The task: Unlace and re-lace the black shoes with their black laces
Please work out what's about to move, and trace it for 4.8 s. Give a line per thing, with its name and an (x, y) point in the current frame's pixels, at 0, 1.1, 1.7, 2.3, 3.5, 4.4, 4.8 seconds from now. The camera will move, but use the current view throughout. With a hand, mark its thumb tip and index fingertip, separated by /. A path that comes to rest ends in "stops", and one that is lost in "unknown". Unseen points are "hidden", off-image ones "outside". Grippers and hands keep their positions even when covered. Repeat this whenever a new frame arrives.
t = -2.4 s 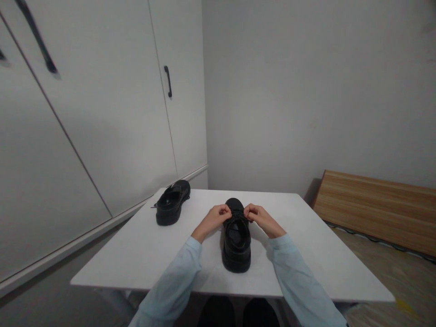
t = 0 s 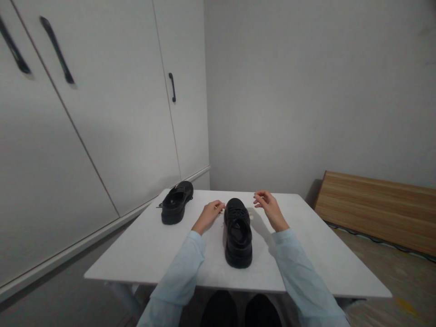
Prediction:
black leather shoe: (238, 233) (237, 228) (259, 217) (281, 211) (291, 211) stops
black leather shoe: (176, 203) (176, 203) (176, 203) (176, 203) (176, 203) (179, 202) (186, 201)
black shoelace: (237, 213) (238, 212) (263, 203) (286, 200) (293, 197) stops
left hand: (225, 204)/(226, 209) (222, 211)/(224, 214) (221, 212)/(223, 214) (220, 212)/(222, 215) (221, 212)/(223, 214) (173, 213)/(174, 201) unknown
right hand: (255, 195)/(255, 196) (230, 246)/(229, 242) (261, 225)/(262, 227) (287, 218)/(289, 220) (246, 213)/(244, 207) (246, 221)/(241, 219) (247, 222)/(242, 220)

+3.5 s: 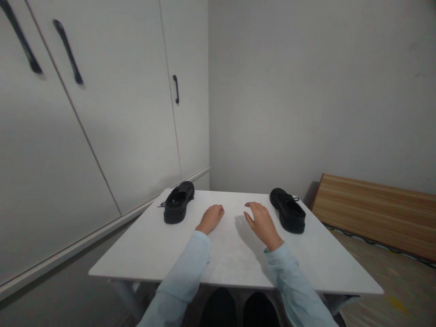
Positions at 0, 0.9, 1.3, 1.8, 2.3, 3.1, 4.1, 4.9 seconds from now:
black leather shoe: (178, 203) (181, 202) (187, 201) (196, 201) (224, 211) (240, 226) stops
gray insole: hidden hidden hidden (183, 207) (183, 207) (183, 207) (187, 203) (208, 209)
left hand: (222, 211)/(223, 214) (176, 212)/(177, 200) unknown
right hand: (247, 212)/(244, 208) (246, 220)/(241, 219) (247, 221)/(242, 220) (247, 221)/(242, 219) (248, 219)/(243, 216) (247, 214)/(248, 203) (250, 212)/(249, 205) (251, 212)/(249, 206)

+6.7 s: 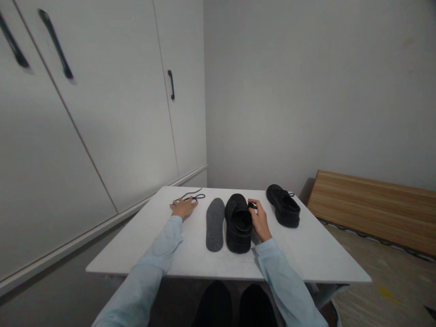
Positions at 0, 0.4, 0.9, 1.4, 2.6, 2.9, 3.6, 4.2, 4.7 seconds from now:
gray insole: (215, 224) (215, 224) (215, 224) (215, 224) (215, 227) (213, 226) (227, 238) (227, 255) (232, 244)
black shoelace: (190, 196) (200, 200) (207, 201) (207, 201) (209, 206) stops
left hand: (197, 202)/(190, 198) (207, 207)/(204, 200) (202, 208)/(203, 202) (205, 211)/(207, 208) (219, 200)/(226, 198) (217, 195)/(222, 197) (231, 192)/(233, 195) (240, 209)/(243, 213) (240, 216)/(242, 220)

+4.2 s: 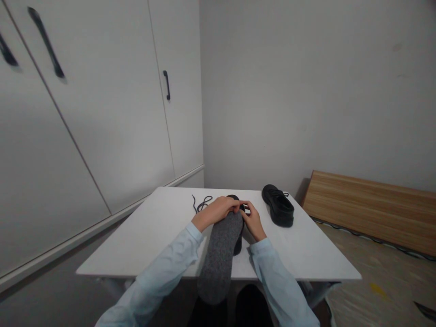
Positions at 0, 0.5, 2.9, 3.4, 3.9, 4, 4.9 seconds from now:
black leather shoe: (239, 226) (239, 225) (233, 228) (232, 229) (231, 229) (230, 229) (230, 225)
gray insole: (220, 254) (225, 244) hidden hidden hidden hidden hidden
left hand: (234, 209)/(237, 213) (233, 216)/(236, 220) (241, 211)/(249, 205) (243, 217)/(250, 210) (235, 223)/(235, 226) (238, 223)/(238, 228) (240, 251)/(232, 235)

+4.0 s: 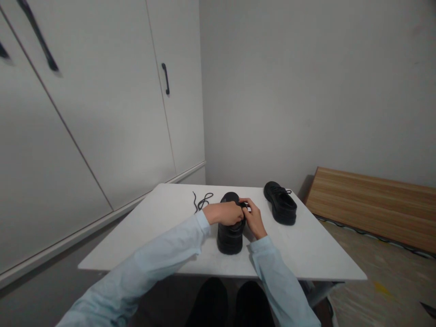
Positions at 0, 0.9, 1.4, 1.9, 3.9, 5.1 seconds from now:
left hand: (238, 221)/(238, 226) (240, 250)/(232, 233) (233, 250)/(229, 235) (233, 249)/(230, 235) unknown

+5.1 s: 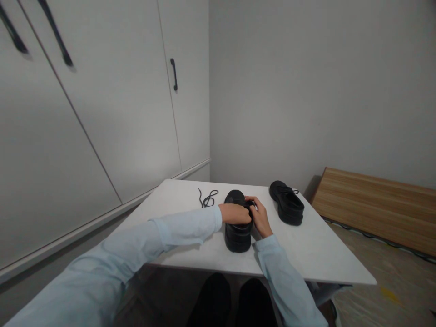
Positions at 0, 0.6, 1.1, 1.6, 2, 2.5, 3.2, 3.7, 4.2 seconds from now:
black shoelace: (208, 199) (208, 199) (208, 199) (208, 199) (208, 199) (205, 202) (206, 206) stops
right hand: (251, 207)/(245, 201) (249, 208)/(244, 201) (249, 207)/(243, 201) (248, 207)/(243, 201) (247, 205)/(240, 200) (243, 205)/(239, 204) (242, 207)/(239, 203) (242, 210)/(235, 200) (242, 212)/(233, 202)

